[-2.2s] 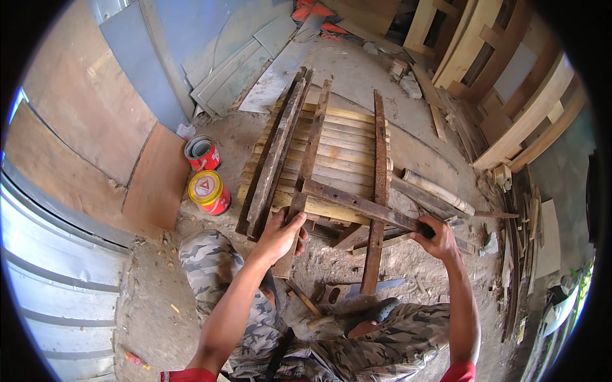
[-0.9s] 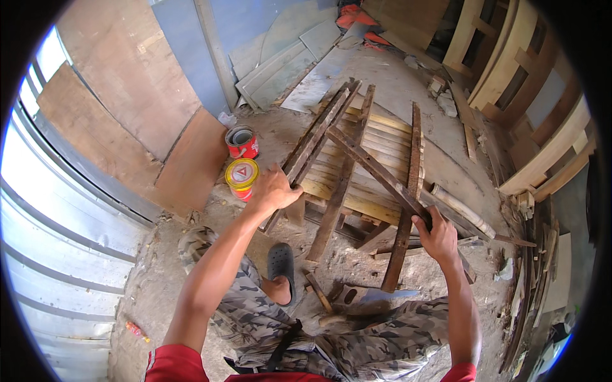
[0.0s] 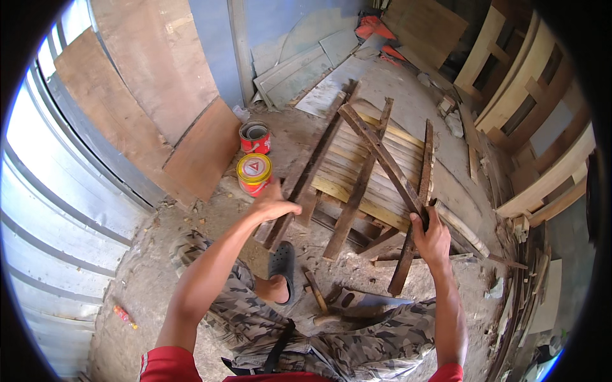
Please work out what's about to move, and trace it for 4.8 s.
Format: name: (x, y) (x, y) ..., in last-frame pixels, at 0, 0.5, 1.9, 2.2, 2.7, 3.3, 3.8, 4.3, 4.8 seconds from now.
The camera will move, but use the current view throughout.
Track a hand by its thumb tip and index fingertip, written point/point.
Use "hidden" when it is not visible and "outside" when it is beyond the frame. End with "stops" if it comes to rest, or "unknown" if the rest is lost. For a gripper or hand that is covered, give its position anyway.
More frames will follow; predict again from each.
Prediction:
dark wooden slat with holes: (398, 177) (400, 177) (421, 209) (416, 205) (410, 197) (407, 204) (410, 203) (402, 205) (394, 204)
long brown wooden beam: (362, 180) (362, 180) (360, 174) (345, 167) (330, 163) (324, 159) (323, 158) (325, 162) (320, 163)
bundle of dark wooden slats: (311, 161) (287, 176) (305, 164) stops
left hand: (295, 212)/(274, 179) (273, 225)/(257, 203) (350, 220)/(335, 212) (327, 211)/(316, 203) (301, 191)/(309, 206) (309, 188)/(308, 204) (307, 189)/(301, 206) (312, 203)/(300, 205) (317, 194)/(313, 202)
right hand: (414, 216)/(426, 209) (419, 220)/(428, 217) (435, 235)/(444, 230) (431, 234)/(441, 227) (429, 227)/(438, 219) (424, 229)/(435, 221) (427, 227)/(437, 220) (419, 228)/(430, 218) (413, 227)/(424, 216)

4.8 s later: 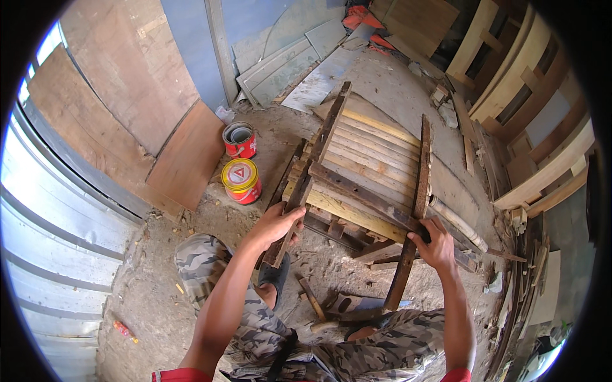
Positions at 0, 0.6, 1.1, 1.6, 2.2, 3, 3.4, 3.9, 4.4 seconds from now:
dark wooden slat with holes: (390, 211) (387, 213) (385, 210) (383, 208) (383, 204) (385, 203) (391, 202) (401, 204) (393, 207)
long brown wooden beam: (308, 172) (310, 171) (304, 168) (303, 168) (305, 171) (304, 172) (303, 169) (297, 172) (293, 172)
left hand: (305, 206)/(302, 214) (307, 208)/(302, 209) (298, 198)/(294, 205) (292, 188)/(297, 202) (294, 168)/(310, 188) (295, 170)/(311, 185) (310, 168)/(309, 186) (298, 176)/(305, 184) (284, 174)/(291, 185)
right hand: (411, 235)/(422, 223) (408, 236)/(418, 218) (405, 231)/(414, 213) (402, 231)/(412, 212) (405, 230)/(412, 208) (408, 226)/(413, 204) (412, 222)/(415, 204) (419, 218)/(417, 202) (403, 223)/(407, 203)

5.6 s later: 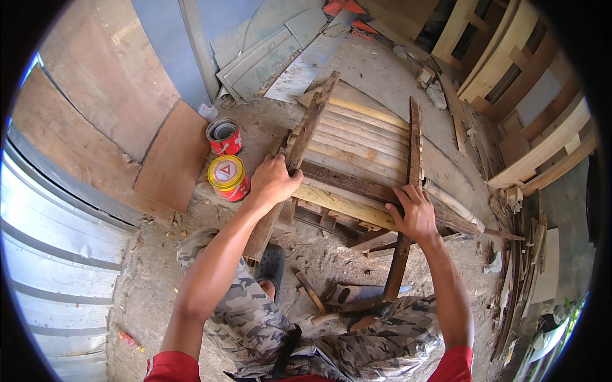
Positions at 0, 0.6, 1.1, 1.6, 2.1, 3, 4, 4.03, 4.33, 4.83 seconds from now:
left hand: (300, 173)/(280, 162) (297, 173)/(280, 166) (299, 173)/(280, 167) (300, 166)/(280, 165) (298, 165)/(278, 171) (301, 160)/(281, 158) stops

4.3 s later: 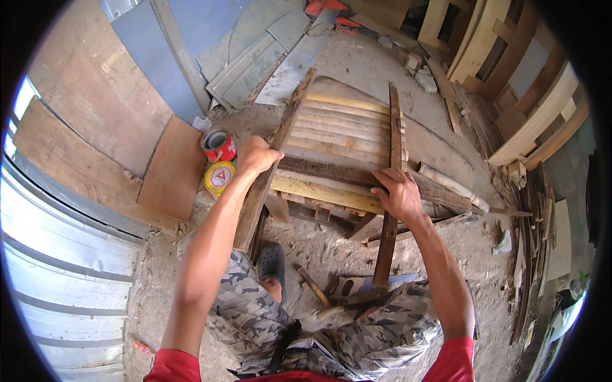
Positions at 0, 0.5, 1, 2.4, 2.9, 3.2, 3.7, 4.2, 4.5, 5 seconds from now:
long brown wooden beam: (273, 155) (272, 154) (274, 151) (266, 167) (266, 167) (266, 167) (266, 167) (277, 162) stops
small metal nail: hidden hidden hidden hidden hidden hidden (290, 217) (293, 147) (287, 153) (284, 156)
left hand: (282, 155)/(266, 158) (281, 156)/(265, 157) (288, 145)/(269, 131) (305, 301)/(300, 300) (310, 303)/(306, 298) (326, 278)/(321, 274) (259, 145)/(253, 145) (278, 155)/(271, 159) (279, 156)/(271, 166) (276, 154)/(268, 166)
right hand: (376, 190)/(376, 171) (375, 189)/(376, 170) (419, 164)/(432, 156) (308, 316)/(309, 317) (309, 312)/(311, 311) (302, 287)/(303, 282) (298, 216)/(298, 215) (302, 150)/(302, 148) (289, 149)/(292, 150) (285, 156)/(290, 154)

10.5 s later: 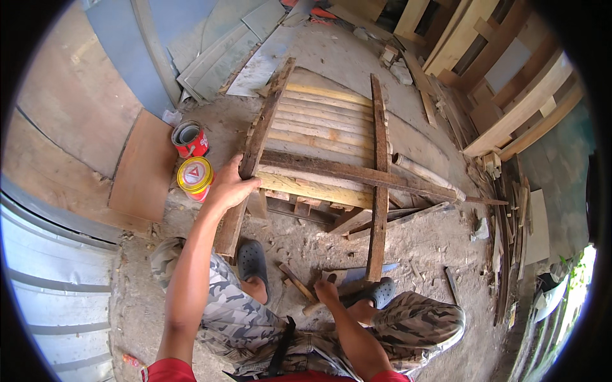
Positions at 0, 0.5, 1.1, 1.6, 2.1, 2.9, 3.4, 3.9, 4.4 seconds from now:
dark wooden slat with holes: (363, 176) (363, 176) (364, 175) (393, 155) (390, 162) (331, 159) (329, 174) (321, 175) (305, 163)
long brown wooden beam: (252, 155) (253, 154) (256, 152) (257, 154) (264, 152) (251, 151) (265, 137) stops
left hand: (260, 181)/(240, 157) (262, 180)/(241, 158) (259, 177)/(241, 155) (261, 181)/(243, 155) (268, 184)/(250, 159) (258, 185)/(238, 160) (291, 185)/(273, 175) (349, 184)/(337, 164) (323, 182)/(330, 158)
right hand: (315, 285)/(318, 289) (303, 278)/(304, 275) (338, 179)/(340, 159) (388, 163)/(394, 143) (387, 123)/(407, 129) (387, 173)/(378, 170) (358, 176)/(352, 174) (342, 203)/(327, 203) (356, 239)/(358, 246)

